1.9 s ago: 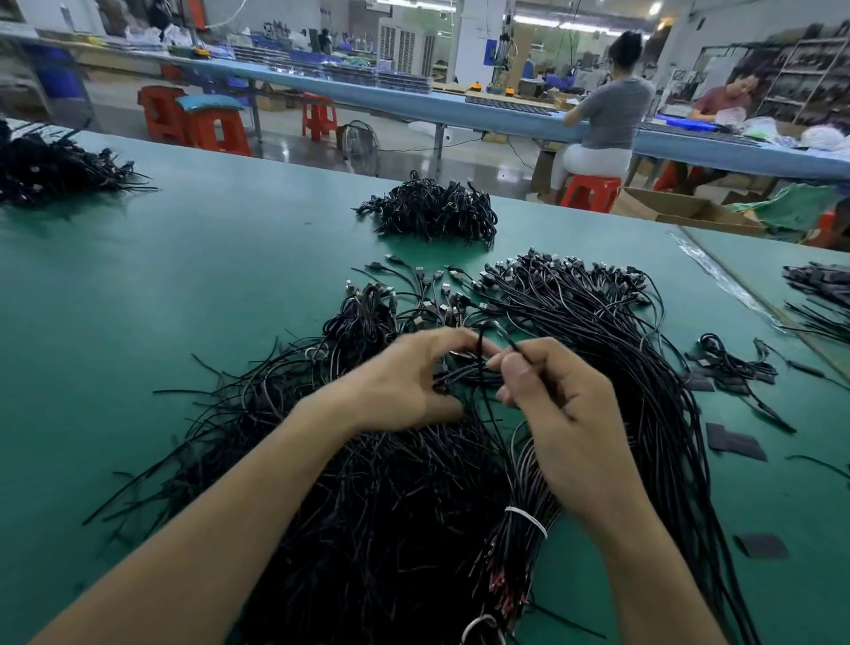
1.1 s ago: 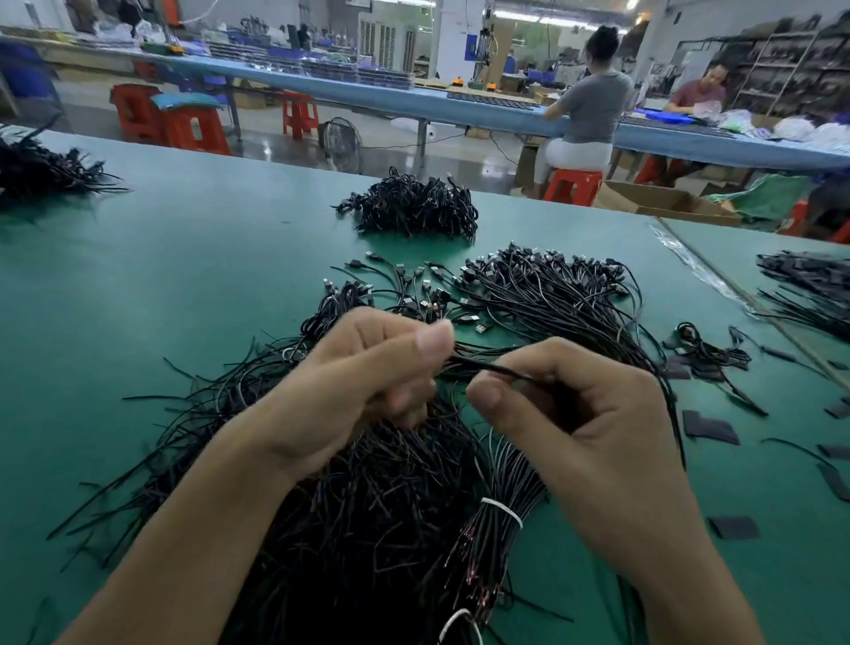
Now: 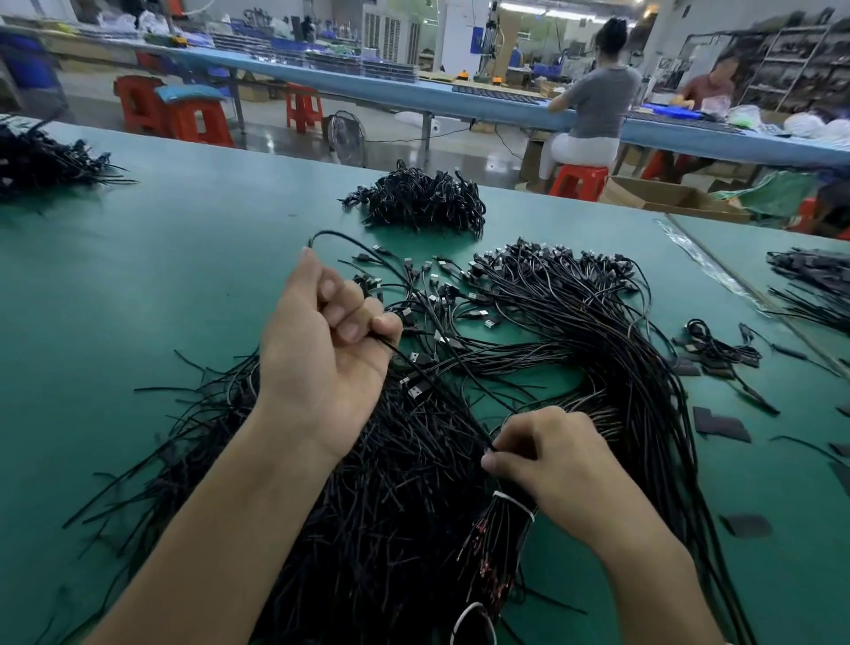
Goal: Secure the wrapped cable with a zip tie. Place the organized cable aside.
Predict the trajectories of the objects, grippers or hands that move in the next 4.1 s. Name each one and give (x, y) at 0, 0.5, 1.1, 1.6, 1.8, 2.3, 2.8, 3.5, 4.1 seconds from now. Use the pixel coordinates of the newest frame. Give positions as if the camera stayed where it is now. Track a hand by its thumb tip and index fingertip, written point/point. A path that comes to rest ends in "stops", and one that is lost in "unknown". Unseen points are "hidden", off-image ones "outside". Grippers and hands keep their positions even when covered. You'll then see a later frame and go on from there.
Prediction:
black USB cable: (445, 392) (456, 381) (542, 446) (489, 355) (503, 350) (487, 361) (499, 383) (497, 388) (404, 355)
left hand: (315, 252)/(326, 297) (373, 246)/(401, 322) (521, 517)/(495, 509) (402, 280)/(404, 319) (425, 286)/(398, 356) (448, 358)/(403, 387) (531, 398)/(492, 494) (500, 338)/(498, 446) (384, 267)/(446, 266)
right hand: (476, 455)/(491, 462) (541, 441)/(537, 408) (526, 391)/(507, 361) (558, 380)/(533, 375) (564, 381)/(541, 371) (520, 367)/(497, 418) (519, 353)/(508, 357) (502, 381)/(505, 392) (438, 410)/(428, 435)

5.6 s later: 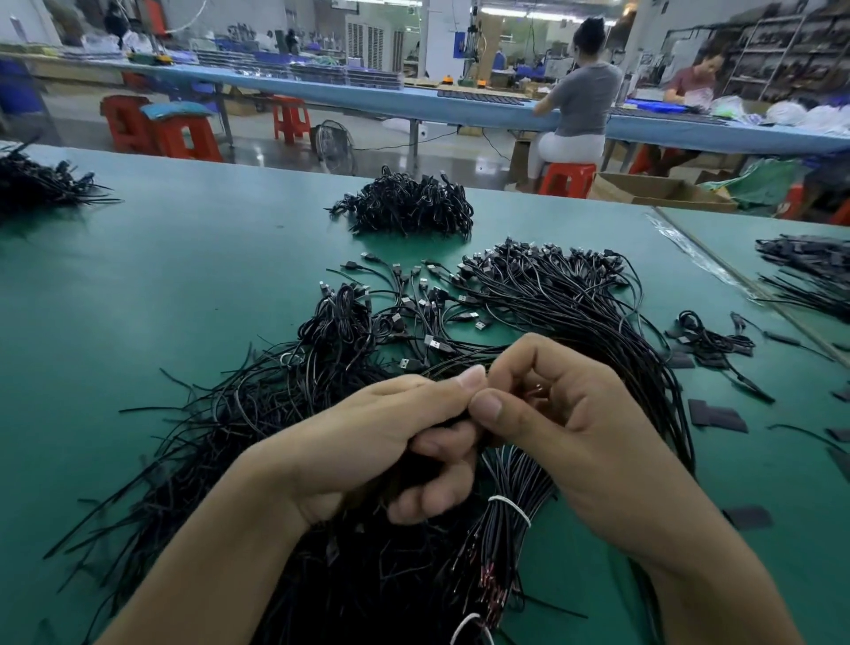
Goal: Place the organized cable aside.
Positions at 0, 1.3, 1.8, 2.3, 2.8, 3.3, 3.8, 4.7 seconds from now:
black USB cable: (432, 446) (385, 359) (411, 367) (427, 363) (424, 432) (448, 447) (466, 454) (459, 412)
thin black cable tie: hidden hidden (493, 351) (426, 351) (436, 382) (446, 413) (456, 400) (471, 378)
left hand: (494, 362)/(428, 443) (377, 284)/(395, 373) (430, 327)/(444, 380) (413, 291)/(478, 344) (441, 331)/(442, 419) (475, 534)/(488, 497) (503, 499)/(480, 486) (470, 381)/(504, 397)
right hand: (477, 401)/(486, 406) (451, 442)/(468, 463) (510, 348)/(512, 373) (449, 391)/(443, 393) (428, 403)/(427, 412) (445, 413)/(448, 411) (448, 432)/(448, 434) (474, 388)/(469, 380)

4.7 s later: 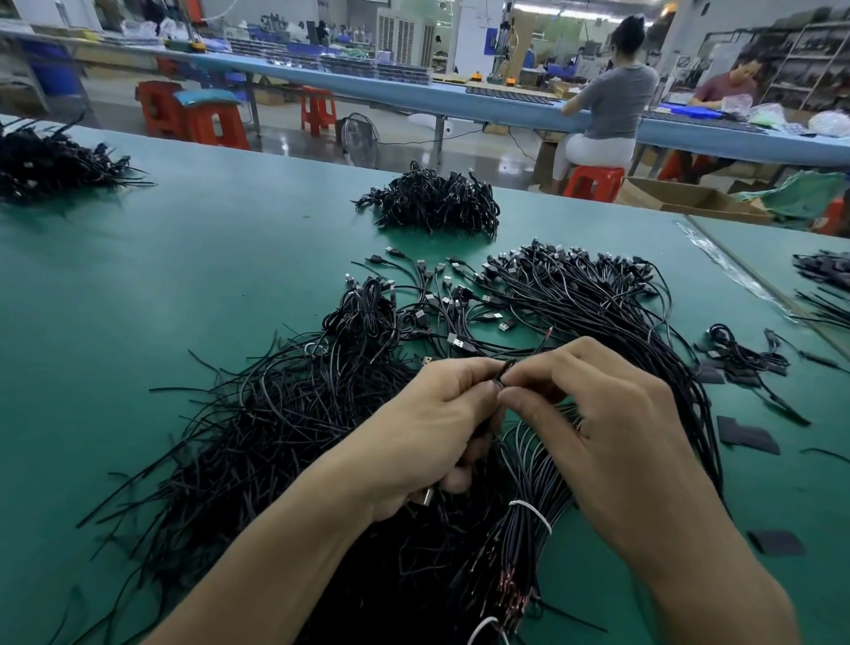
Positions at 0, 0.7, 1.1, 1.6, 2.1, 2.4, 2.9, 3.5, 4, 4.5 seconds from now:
black USB cable: (486, 415) (484, 447) (488, 393) (521, 341) (529, 358) (546, 401) (502, 368) (524, 385) (505, 367) (478, 390)
thin black cable tie: (501, 382) (500, 422) (507, 365) (516, 353) (527, 367) (548, 387) (509, 374) (529, 378) hidden hidden
left hand: (499, 384)/(532, 403) (500, 414)/(524, 445) (497, 352)/(527, 355) (510, 356)/(526, 330) (469, 310)/(525, 308) (548, 375)/(551, 376) (506, 373)/(514, 376) (544, 384)/(493, 368) (493, 331)/(517, 365) (460, 420)/(488, 398)
right hand: (505, 392)/(499, 383) (499, 427)/(502, 430) (516, 363)/(510, 374) (534, 367)/(522, 379) (519, 371)/(517, 383) (514, 372)/(510, 385) (507, 382)/(503, 394) (532, 364)/(527, 378) (497, 381)/(491, 388) (473, 404)/(470, 415)

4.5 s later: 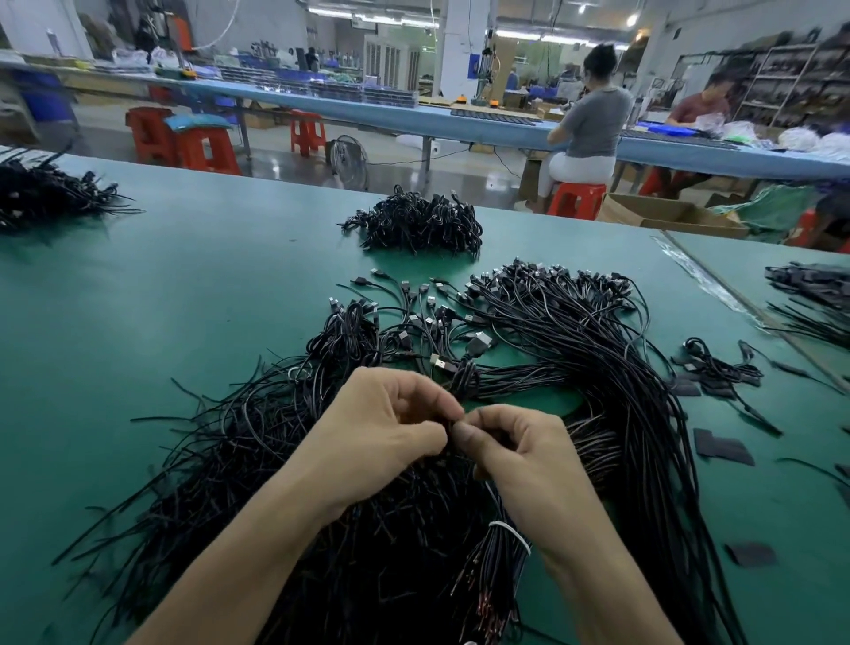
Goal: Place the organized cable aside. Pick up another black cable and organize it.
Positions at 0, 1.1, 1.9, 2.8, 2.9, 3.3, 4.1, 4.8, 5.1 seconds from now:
black USB cable: hidden (482, 392) (517, 359) (393, 354) (357, 368) (390, 399) (443, 419) (436, 446) (384, 382)
left hand: (437, 443)/(463, 421) (441, 411)/(443, 394) (463, 363)/(452, 387) (377, 271)/(387, 322) (352, 260)/(380, 294) (398, 307)/(456, 325) (492, 349)/(490, 444) (498, 370)/(465, 473) (378, 274)/(417, 318)
right hand: (450, 425)/(447, 437) (531, 386)/(530, 393) (577, 364)/(553, 377) (450, 411)/(432, 442) (421, 436)/(409, 458) (463, 436)/(453, 463) (488, 379)/(477, 433) (500, 383)/(495, 404) (467, 418)/(463, 471)

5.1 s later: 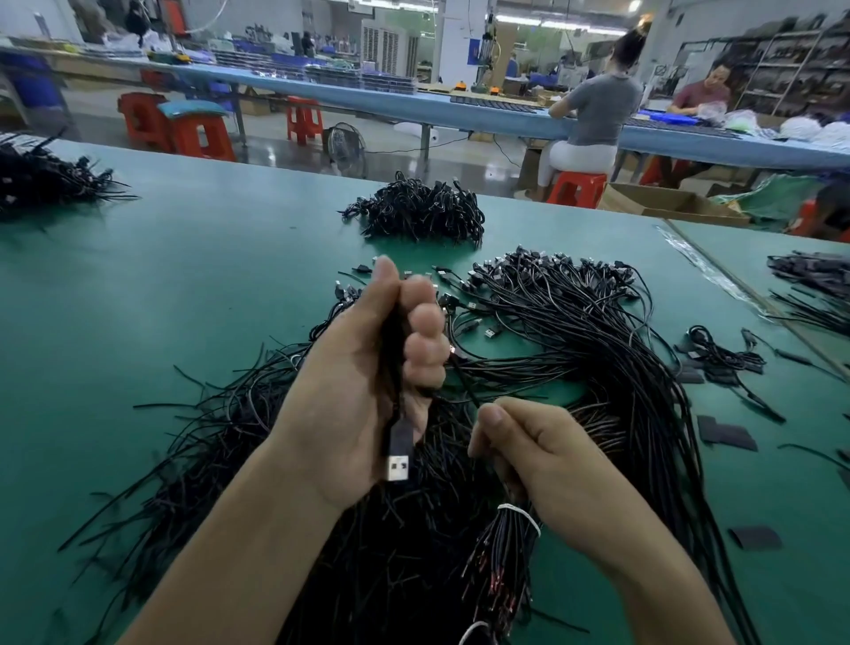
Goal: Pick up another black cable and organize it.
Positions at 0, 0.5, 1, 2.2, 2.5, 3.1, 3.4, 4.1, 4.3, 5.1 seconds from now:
black USB cable: (394, 366) (469, 429) (435, 461) (459, 459) (465, 461) (461, 446) (454, 431) (388, 354) (379, 357) (477, 427)
left hand: (389, 255)/(432, 298) (491, 361)/(488, 433) (507, 378)/(452, 449) (507, 380)/(549, 449) (519, 381)/(554, 464) (520, 381)/(524, 454) (510, 394)/(515, 415) (394, 292)/(390, 381) (374, 293)/(403, 369) (496, 378)/(525, 380)
right hand: (478, 403)/(472, 457) (458, 428)/(462, 453) (501, 414)/(523, 417) (516, 395)/(498, 370) (519, 399)/(475, 371) (513, 397)/(490, 401) (478, 406)/(461, 401) (455, 438)/(476, 454) (438, 475)/(464, 497) (481, 404)/(455, 395)

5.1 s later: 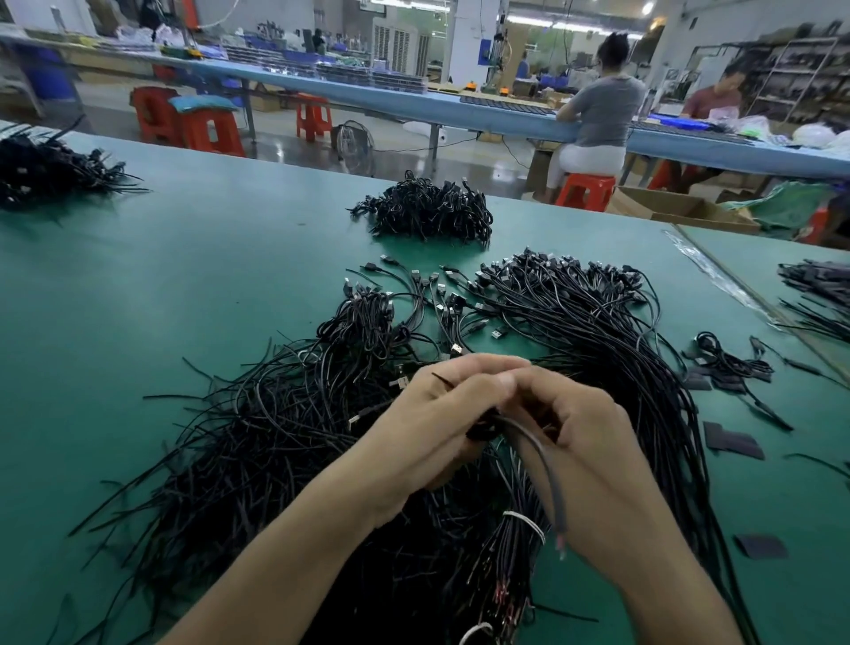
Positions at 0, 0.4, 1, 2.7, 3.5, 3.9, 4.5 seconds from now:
black USB cable: (485, 426) (466, 379) (461, 378) (480, 453) (461, 449) (460, 424) (478, 426)
thin black cable tie: (449, 386) (455, 369) (457, 363) hidden (502, 401) (489, 396) (498, 398)
left hand: (505, 377)/(534, 381) (443, 307)/(511, 362) (444, 309)/(504, 348) unknown
right hand: (489, 403)/(464, 393) (469, 401)/(479, 382) (476, 401)/(450, 389) (485, 434)/(458, 448) (512, 412)/(501, 413) (498, 405)/(487, 408) (498, 408)/(489, 397)

